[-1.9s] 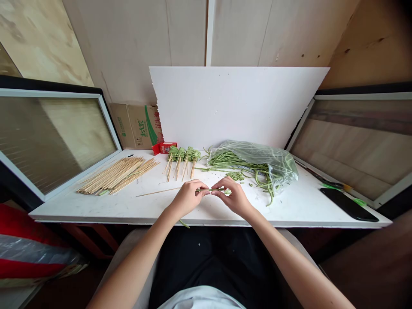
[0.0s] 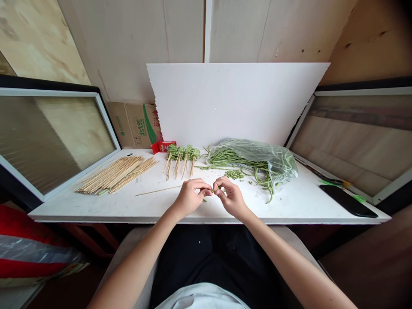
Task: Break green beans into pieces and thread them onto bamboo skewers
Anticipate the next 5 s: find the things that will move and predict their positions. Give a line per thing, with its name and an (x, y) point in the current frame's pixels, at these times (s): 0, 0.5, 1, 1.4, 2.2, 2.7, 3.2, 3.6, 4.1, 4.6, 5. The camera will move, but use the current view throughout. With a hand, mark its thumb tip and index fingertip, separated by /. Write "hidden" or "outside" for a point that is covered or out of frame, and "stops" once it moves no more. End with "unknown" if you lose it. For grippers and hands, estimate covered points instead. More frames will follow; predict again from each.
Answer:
left hand: (210, 190)/(213, 195) (208, 186)/(207, 187) (208, 190)/(215, 185) (211, 191)/(212, 183) (214, 195)/(213, 195) (209, 194)/(211, 202) (208, 186)/(210, 190) (204, 186)/(212, 181) (209, 192)/(212, 186) (210, 194)/(214, 185) (211, 190)/(213, 190)
right hand: (215, 188)/(214, 191) (230, 180)/(228, 181) (226, 183)/(225, 187) (218, 187)/(214, 181) (218, 188)/(214, 191) (215, 191)/(214, 196) (227, 178)/(221, 178) (228, 184)/(225, 185) (225, 187)/(223, 185) (215, 190)/(211, 185) (216, 188)/(214, 185)

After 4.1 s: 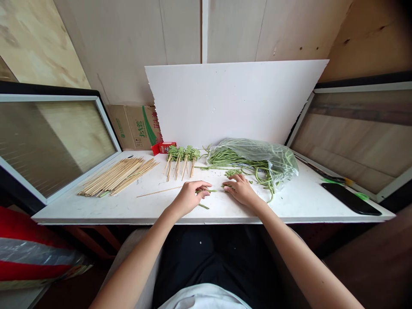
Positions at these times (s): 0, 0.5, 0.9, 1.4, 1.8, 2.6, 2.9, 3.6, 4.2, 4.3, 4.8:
long green bean: (200, 191) (203, 192) (203, 190) (204, 189) (206, 191) (205, 195) (208, 191) (199, 189) (200, 188) (204, 186) (203, 189)
left hand: (210, 192)/(212, 186) (211, 194)/(214, 185) (211, 190)/(213, 190) (213, 191)/(214, 190) (211, 190)/(213, 192) (210, 194)/(213, 201) (207, 188)/(211, 191) (208, 186)/(210, 193) (206, 186)/(213, 188) (206, 188)/(214, 186) (209, 190)/(212, 182)
right hand: (226, 187)/(224, 184) (215, 190)/(211, 185) (215, 188)/(214, 185) (215, 186)/(213, 187) (215, 187)/(213, 189) (213, 193)/(214, 196) (212, 190)/(212, 189) (215, 185)/(215, 186) (231, 182)/(227, 183) (232, 182)/(227, 183) (225, 181)/(220, 180)

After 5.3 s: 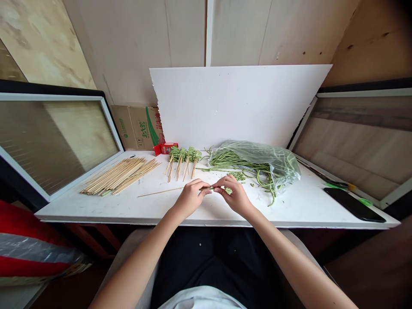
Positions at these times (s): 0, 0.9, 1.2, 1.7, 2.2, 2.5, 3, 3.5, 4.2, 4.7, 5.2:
long green bean: (205, 189) (206, 197) (199, 192) (202, 199) (202, 197) (204, 192) (206, 190) (207, 196) (200, 192) (204, 197) (203, 185)
left hand: (211, 190)/(212, 189) (210, 196)/(211, 204) (209, 191)/(211, 197) (208, 188)/(213, 191) (209, 190)/(212, 180) (212, 193)/(213, 180) (213, 190)/(212, 196) (213, 195)/(209, 204) (208, 187)/(205, 195) (207, 186)/(209, 190) (203, 178)/(200, 179)
right hand: (215, 188)/(212, 188) (213, 192)/(214, 197) (217, 188)/(216, 188) (232, 184)/(228, 184) (233, 185)/(225, 180) (214, 190)/(211, 186) (215, 189)/(213, 187) (217, 193)/(213, 198) (232, 180)/(227, 179) (233, 183)/(224, 183) (212, 192)/(212, 186)

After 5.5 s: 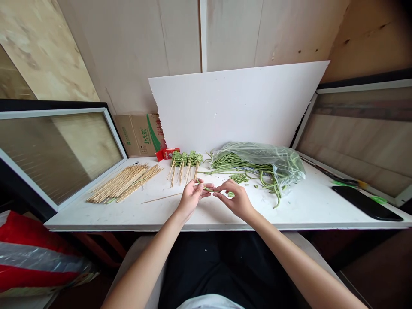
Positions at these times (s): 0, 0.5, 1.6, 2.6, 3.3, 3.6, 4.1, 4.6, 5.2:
long green bean: (205, 188) (206, 194) (205, 200) (206, 186) (212, 199) (213, 202) (206, 195) (205, 197) (209, 192)
left hand: (206, 183)/(203, 183) (214, 193)/(214, 192) (215, 197)/(212, 200) (209, 186)/(206, 188) (213, 198)/(214, 205) (214, 201)/(212, 210) (207, 195)/(213, 197) (210, 199)/(214, 192) (212, 190)/(210, 190)
right hand: (215, 193)/(214, 191) (216, 194)/(212, 193) (227, 185)/(226, 186) (214, 191)/(213, 190) (220, 196)/(214, 200) (220, 199)/(215, 204) (238, 183)/(233, 181) (239, 184)/(234, 183) (212, 196)/(211, 193)

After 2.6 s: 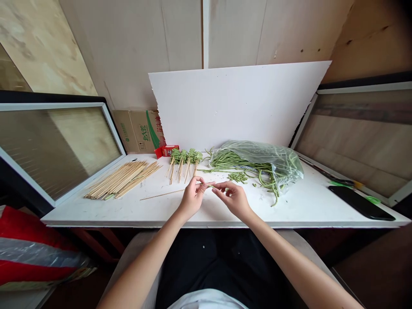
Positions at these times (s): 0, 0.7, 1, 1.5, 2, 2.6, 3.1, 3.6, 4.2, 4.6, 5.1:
bamboo skewer: (169, 193) (169, 193) (169, 193) (169, 193) (169, 193) (169, 193) (171, 192) (173, 194) (172, 183) (195, 186) (200, 191)
long green bean: (205, 184) (211, 197) (212, 200) (205, 193) (204, 195) (208, 190) (219, 184) (222, 183) (231, 179) stops
left hand: (208, 184)/(205, 185) (212, 196)/(213, 203) (213, 199)/(211, 207) (206, 193)/(211, 195) (209, 197)/(212, 190) (211, 188)/(209, 188) (172, 194)/(170, 190) (156, 197)/(157, 198) (167, 184)/(168, 186) (182, 192)/(180, 196) (184, 197)/(183, 201)
right hand: (213, 189)/(212, 188) (218, 194)/(213, 198) (218, 197)/(213, 202) (237, 181)/(232, 180) (238, 183)/(232, 181) (211, 194)/(210, 191) (219, 187)/(219, 189) (223, 184)/(222, 187) (233, 179)/(229, 183) (237, 178)/(233, 180) (236, 179)/(234, 181)

